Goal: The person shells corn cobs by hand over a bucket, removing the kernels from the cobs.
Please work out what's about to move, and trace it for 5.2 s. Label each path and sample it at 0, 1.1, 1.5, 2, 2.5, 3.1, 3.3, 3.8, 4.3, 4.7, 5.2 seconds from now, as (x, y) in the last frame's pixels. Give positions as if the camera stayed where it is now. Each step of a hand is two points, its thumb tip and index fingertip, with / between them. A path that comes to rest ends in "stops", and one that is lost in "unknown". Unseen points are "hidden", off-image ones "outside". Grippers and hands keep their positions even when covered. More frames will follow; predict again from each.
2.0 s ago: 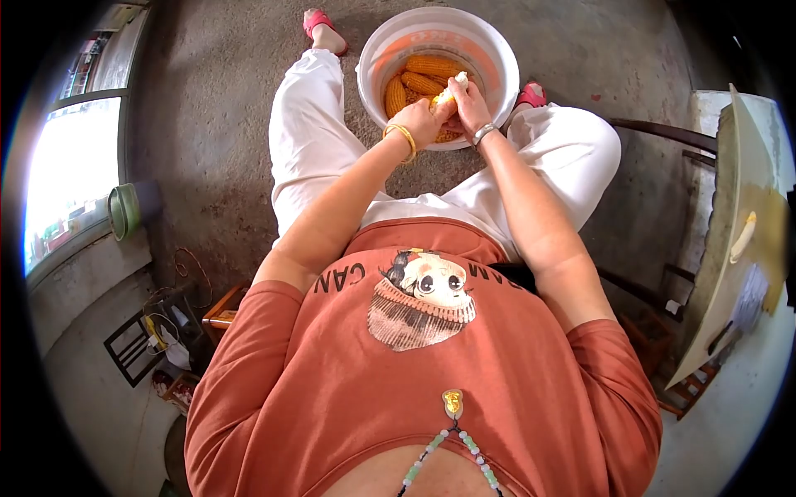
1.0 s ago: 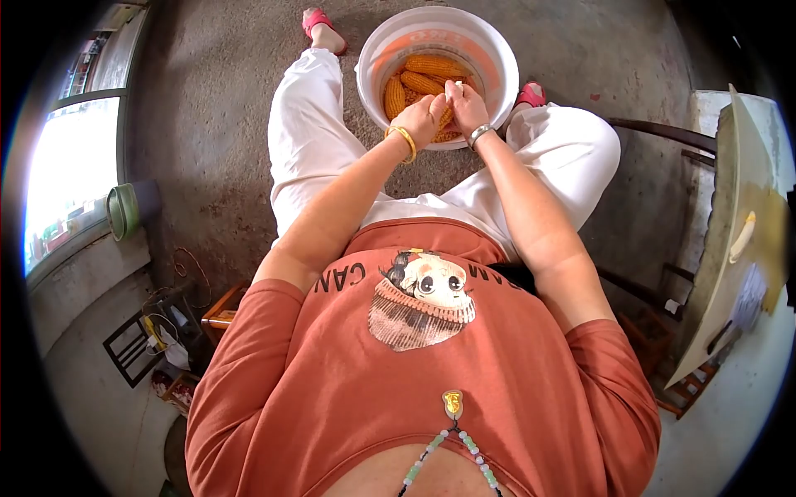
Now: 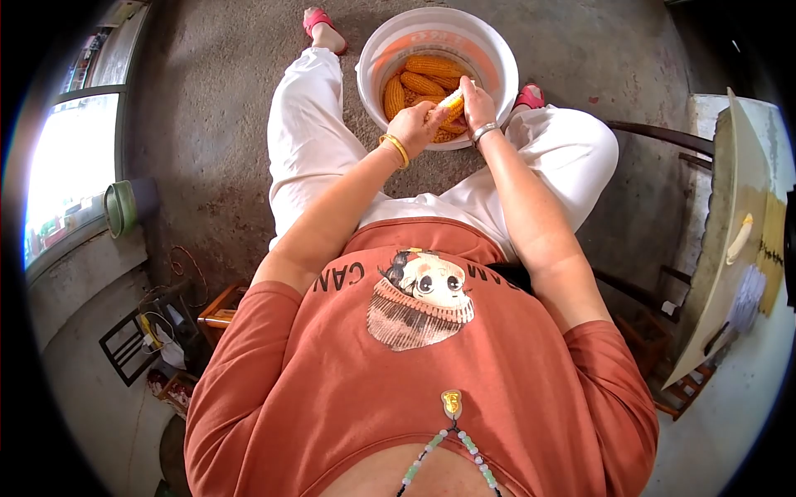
left hand: (445, 109)/(435, 117) (446, 107)/(434, 116) (437, 102)/(432, 114) (455, 106)/(439, 113) (448, 102)/(443, 110) (447, 98)/(435, 119) (445, 98)/(434, 115) (431, 97)/(438, 106) (431, 96)/(435, 109) (428, 89)/(435, 107) (440, 109)/(434, 118)

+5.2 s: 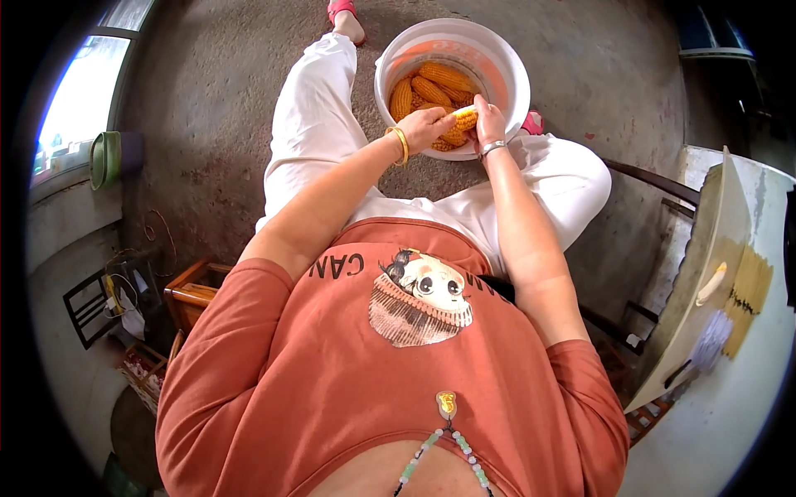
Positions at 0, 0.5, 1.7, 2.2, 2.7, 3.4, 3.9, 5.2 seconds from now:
left hand: (453, 118)/(444, 127) (451, 108)/(443, 119) (448, 109)/(449, 122) (441, 100)/(447, 117) (445, 112)/(445, 119) (448, 105)/(447, 122) (457, 113)/(451, 121) (463, 108)/(448, 131)

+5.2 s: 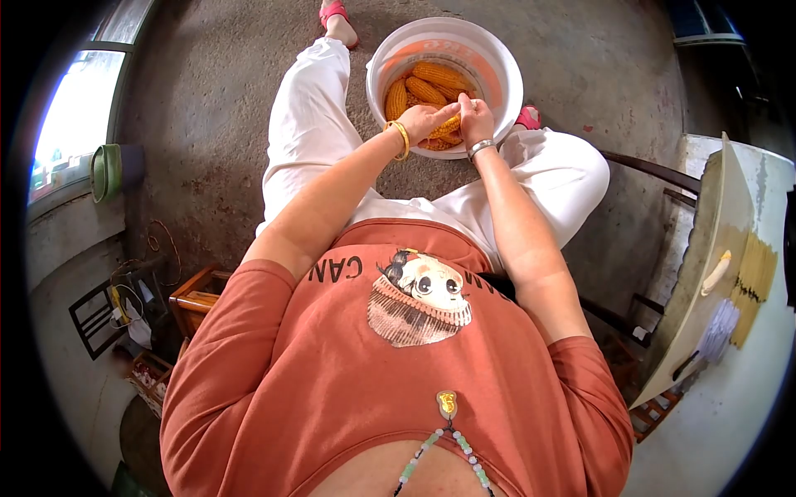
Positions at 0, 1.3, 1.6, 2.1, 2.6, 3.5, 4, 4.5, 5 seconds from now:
left hand: (455, 106)/(441, 130) (445, 111)/(434, 121) (439, 104)/(432, 118) (451, 113)/(438, 119) (441, 104)/(435, 117) (452, 109)/(441, 130) (443, 100)/(439, 124) (454, 107)/(438, 134) (451, 104)/(442, 129)

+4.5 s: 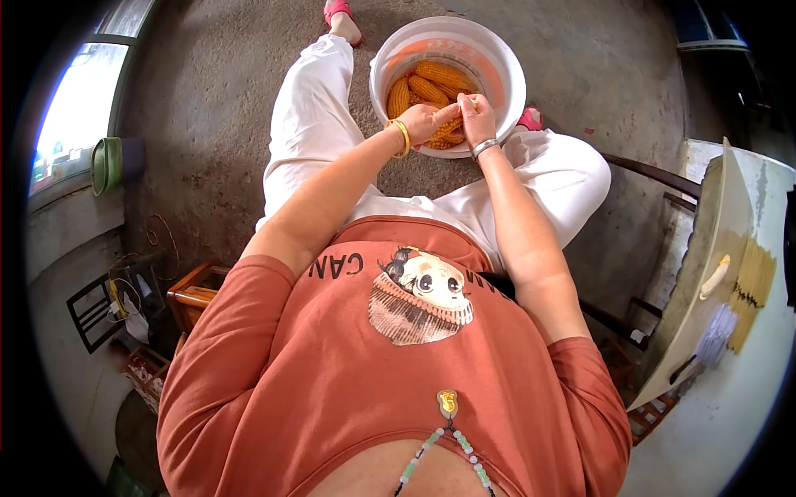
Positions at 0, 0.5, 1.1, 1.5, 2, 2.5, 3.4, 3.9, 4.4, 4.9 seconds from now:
left hand: (458, 106)/(441, 133) (455, 103)/(445, 128) (440, 96)/(444, 113) (447, 112)/(440, 123) (442, 101)/(435, 112) (443, 108)/(443, 121) (439, 101)/(447, 103) (439, 105)/(442, 114) stops
right hand: (460, 95)/(461, 104) (461, 95)/(462, 105) (475, 94)/(467, 100) (478, 93)/(466, 106) (476, 96)/(468, 105) (482, 92)/(474, 100) (481, 92)/(473, 97) (476, 92)/(474, 98) stops

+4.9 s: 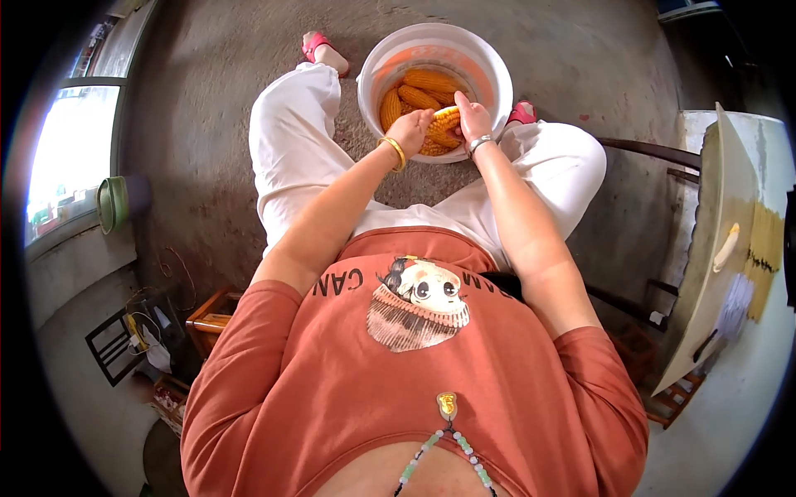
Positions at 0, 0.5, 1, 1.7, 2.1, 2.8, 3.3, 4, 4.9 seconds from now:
left hand: (430, 111)/(429, 122) (419, 99)/(424, 119) (422, 101)/(428, 119) (430, 102)/(434, 120) (422, 98)/(430, 115) (423, 99)/(432, 119) (426, 104)/(432, 119) stops
right hand: (459, 94)/(455, 115) (456, 89)/(454, 104) (452, 92)/(453, 105) (451, 95)/(451, 101) (451, 95)/(451, 101) (452, 96)/(449, 100) (458, 93)/(454, 103) stops

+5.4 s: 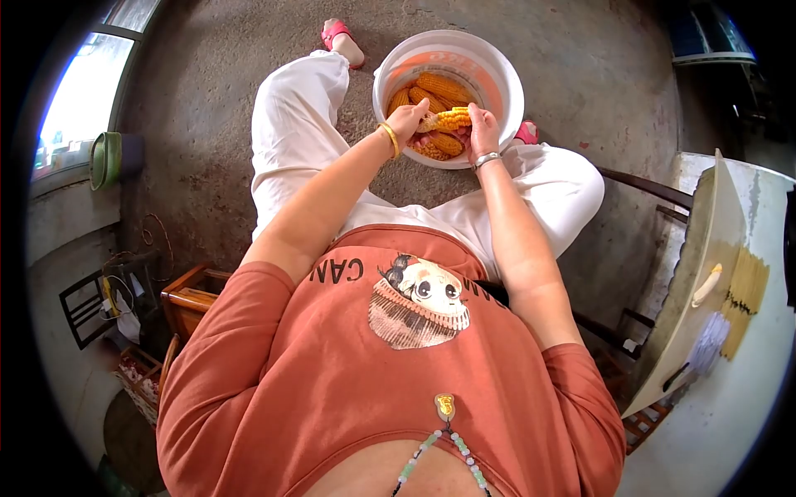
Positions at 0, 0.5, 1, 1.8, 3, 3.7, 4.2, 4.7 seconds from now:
left hand: (426, 98)/(435, 119) (439, 106)/(442, 121) (443, 108)/(441, 131) (439, 106)/(444, 124) (436, 104)/(440, 123) (438, 112)/(430, 124) stops

